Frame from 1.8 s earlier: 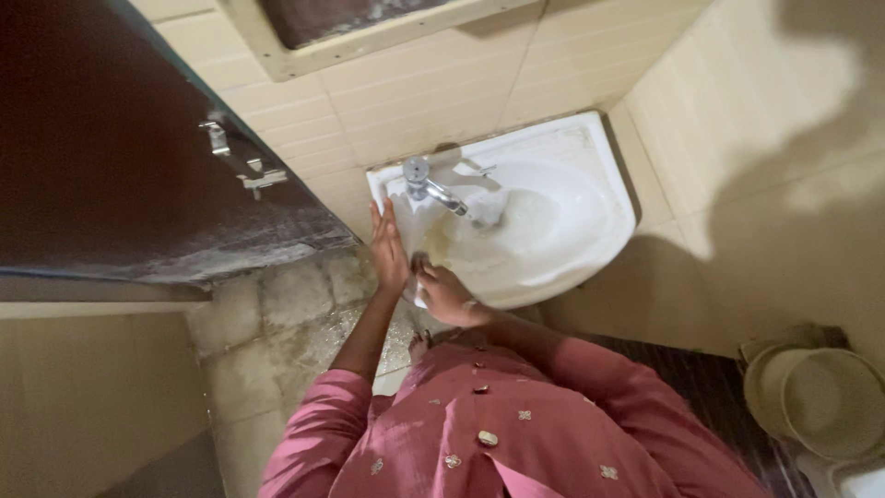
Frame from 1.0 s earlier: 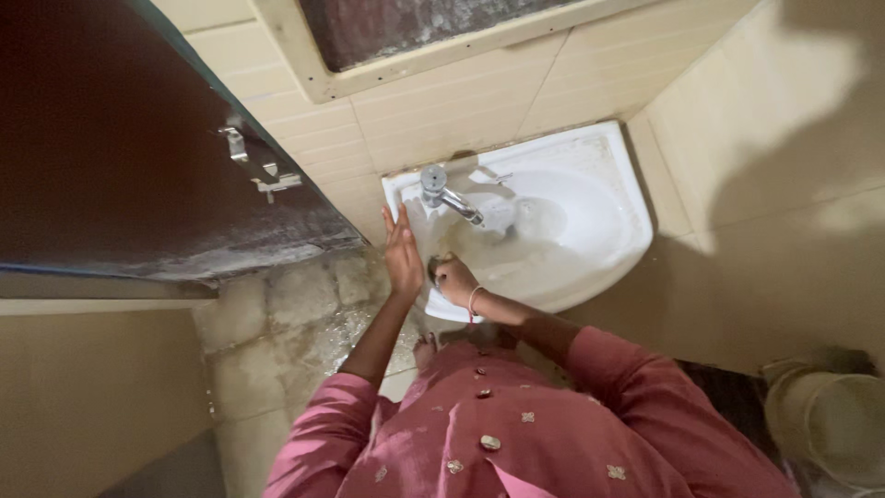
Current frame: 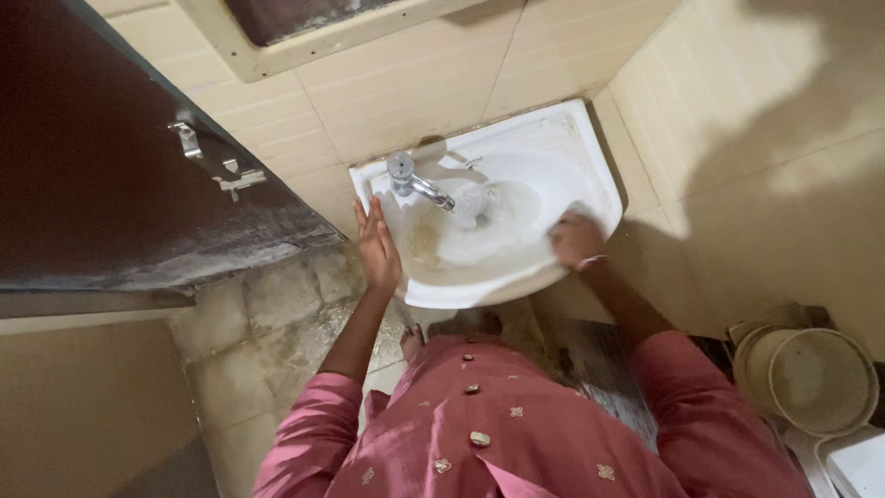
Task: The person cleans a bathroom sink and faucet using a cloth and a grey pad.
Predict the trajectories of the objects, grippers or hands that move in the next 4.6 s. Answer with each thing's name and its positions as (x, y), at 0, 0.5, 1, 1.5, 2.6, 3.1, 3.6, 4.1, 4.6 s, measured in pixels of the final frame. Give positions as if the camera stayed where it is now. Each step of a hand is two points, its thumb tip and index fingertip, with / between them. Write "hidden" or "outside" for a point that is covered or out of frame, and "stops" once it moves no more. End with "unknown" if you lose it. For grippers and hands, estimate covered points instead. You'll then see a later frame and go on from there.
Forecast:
grey scrubbing cloth: (577, 212) (586, 205) (586, 200) (607, 149) (489, 122) (524, 126) (511, 138) (559, 120) (513, 138)
right hand: (538, 246)/(536, 245) (507, 249)/(500, 228) (584, 223)/(574, 210) (608, 169)/(609, 142) (487, 143)/(479, 123) (516, 137)/(512, 130) (498, 149)/(494, 145) (545, 131)/(538, 129) (502, 147)/(492, 145)

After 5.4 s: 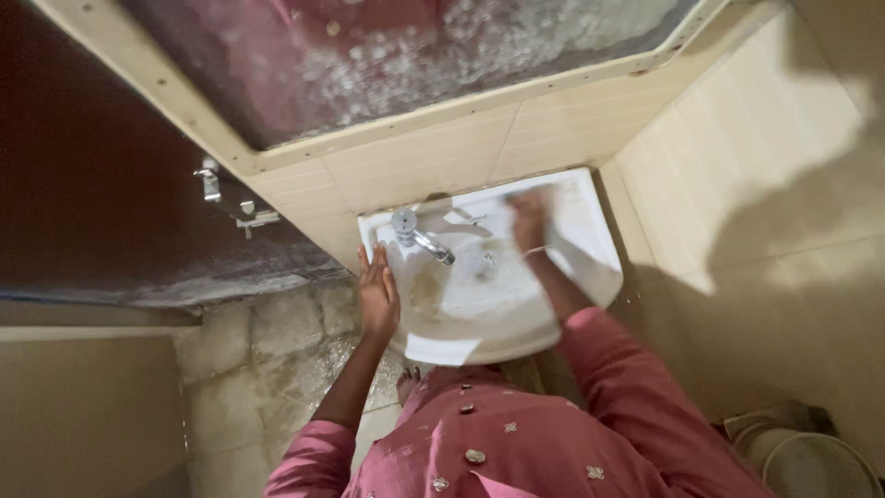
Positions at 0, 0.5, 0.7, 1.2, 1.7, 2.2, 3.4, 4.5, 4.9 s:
grey scrubbing cloth: (523, 199) (570, 182) (586, 219) (584, 218) (549, 281) (518, 292) (392, 294) (415, 295) (417, 254)
left hand: (385, 267)/(381, 245) (379, 266)/(377, 244) (379, 266)/(378, 247) (379, 267)/(377, 246) (379, 270)/(377, 249) (376, 271)/(374, 250) (343, 284)/(360, 258) (344, 287)/(359, 262) (349, 288)/(362, 262)
right hand: (512, 202)/(508, 198) (570, 187)/(570, 178) (585, 228)/(577, 223) (586, 232)/(577, 230) (532, 295)/(528, 296) (499, 314)/(500, 313) (384, 298)/(374, 278) (391, 294)/(389, 276) (397, 267)/(397, 249)

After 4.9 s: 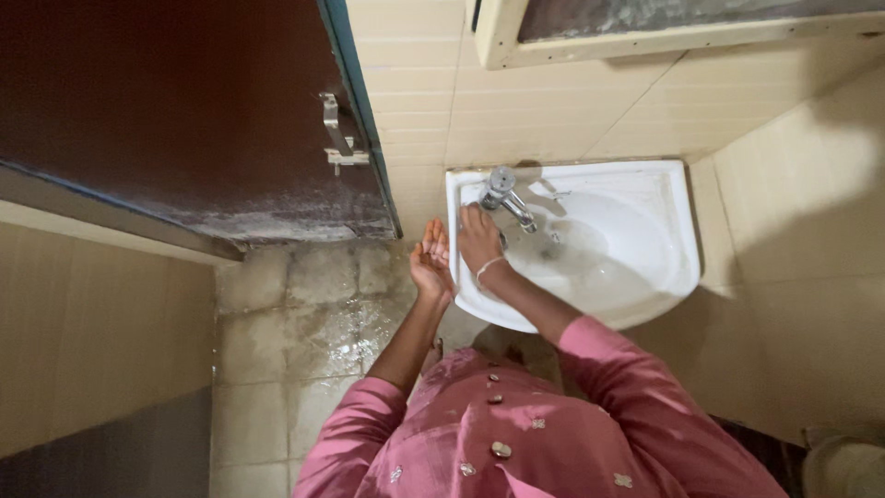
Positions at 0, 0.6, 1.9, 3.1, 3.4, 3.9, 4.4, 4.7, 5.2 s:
grey scrubbing cloth: (489, 221) (475, 200) (479, 185) (476, 199) (486, 194) (489, 188) (492, 205) (481, 208) (471, 235)
left hand: (416, 243)/(431, 220) (421, 245)/(437, 223) (422, 246)/(439, 225) (427, 246)/(444, 225) (426, 245)/(445, 225) (426, 243)/(446, 230) (426, 245)/(444, 223) (428, 244)/(446, 222) (467, 212)/(465, 205)
right hand: (466, 231)/(469, 213) (468, 210)/(469, 207) (463, 198)/(461, 191) (468, 216)/(466, 202) (476, 207)/(484, 191) (479, 201)/(487, 189) (489, 232)/(490, 221) (475, 223)/(473, 212) (479, 225)/(482, 213)

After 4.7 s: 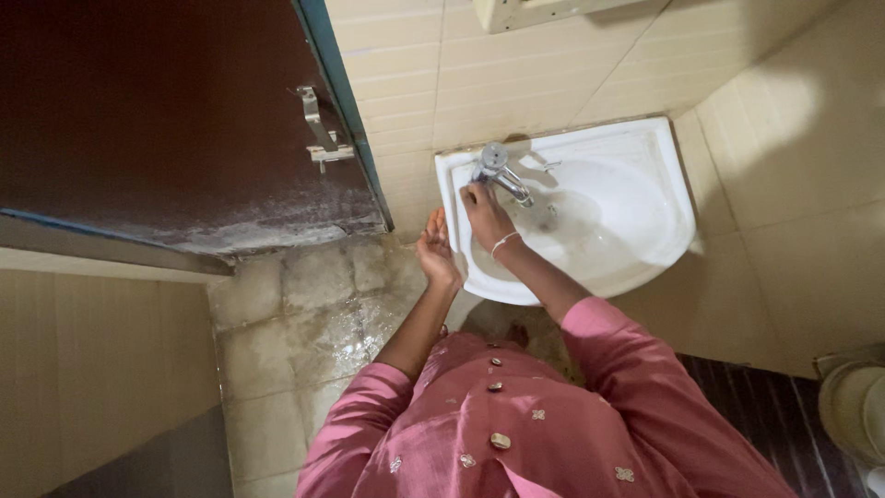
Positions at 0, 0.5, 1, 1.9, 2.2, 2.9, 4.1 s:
grey scrubbing cloth: (473, 190) (467, 217) (459, 155) (454, 173) (457, 168) (459, 184) (466, 153)
left hand: (424, 232)/(440, 209) (460, 194)/(457, 188) (462, 167)/(467, 159) (458, 183)/(458, 177) (460, 177)/(466, 171) (463, 191)/(463, 188) (465, 167)/(468, 162)
right hand: (469, 205)/(466, 195) (474, 206)/(475, 193) (482, 145)/(486, 126) (471, 147)/(481, 115) (469, 150)/(482, 117) (469, 151)/(481, 118) (501, 141)/(497, 134)

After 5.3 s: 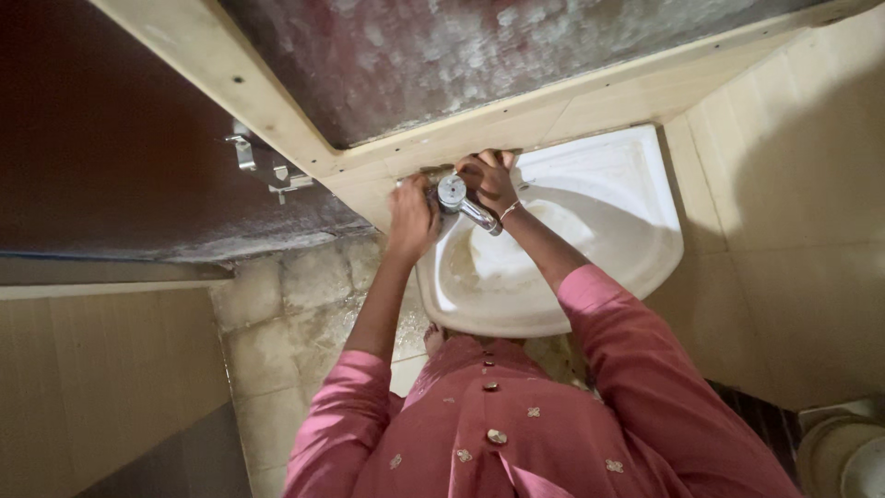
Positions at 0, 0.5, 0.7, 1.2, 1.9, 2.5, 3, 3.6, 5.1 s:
grey scrubbing cloth: (436, 191) (444, 191) (441, 211) (445, 218) (438, 206) (450, 220) (374, 222) (432, 224) (450, 251)
left hand: (435, 203)/(424, 180) (433, 203)/(443, 182) (421, 231)/(434, 211) (426, 234)/(437, 217) (425, 216)/(430, 200) (444, 233)/(449, 231) (353, 243)/(359, 221) (448, 267)/(441, 254) (434, 259)/(407, 240)
right hand: (461, 182)/(456, 181) (501, 199)/(496, 198) (478, 194)/(473, 186) (483, 192)/(478, 187) (488, 197)/(494, 198) (477, 190)/(475, 188) (489, 176)/(481, 171) (446, 243)/(434, 215) (459, 256)/(463, 225)

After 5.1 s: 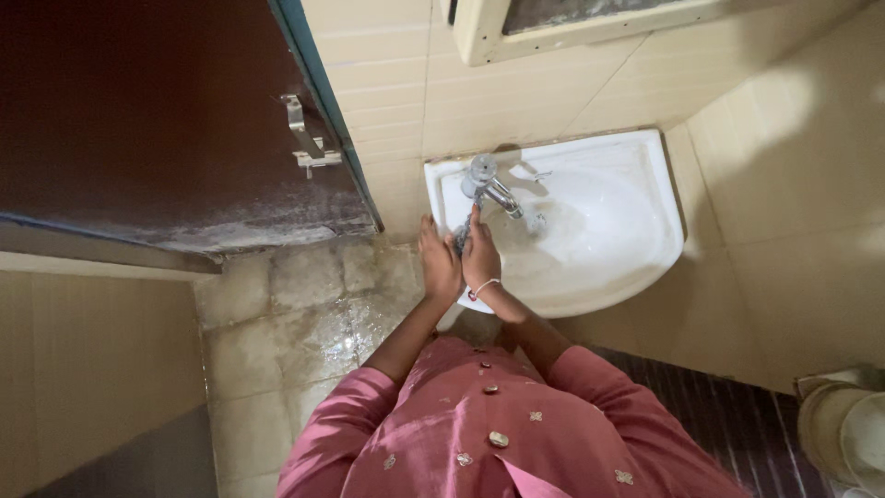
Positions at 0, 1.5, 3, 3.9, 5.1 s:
grey scrubbing cloth: (463, 232) (463, 239) (461, 235) (457, 227) (437, 274)
left hand: (450, 235)/(425, 215) (449, 238)/(427, 217) (450, 235)/(427, 219) (443, 235)/(426, 220) (385, 231)/(378, 216)
right hand: (471, 238)/(478, 208) (465, 230)/(485, 195) (471, 206)/(473, 205) (462, 206)/(465, 205) (431, 294)/(430, 283)

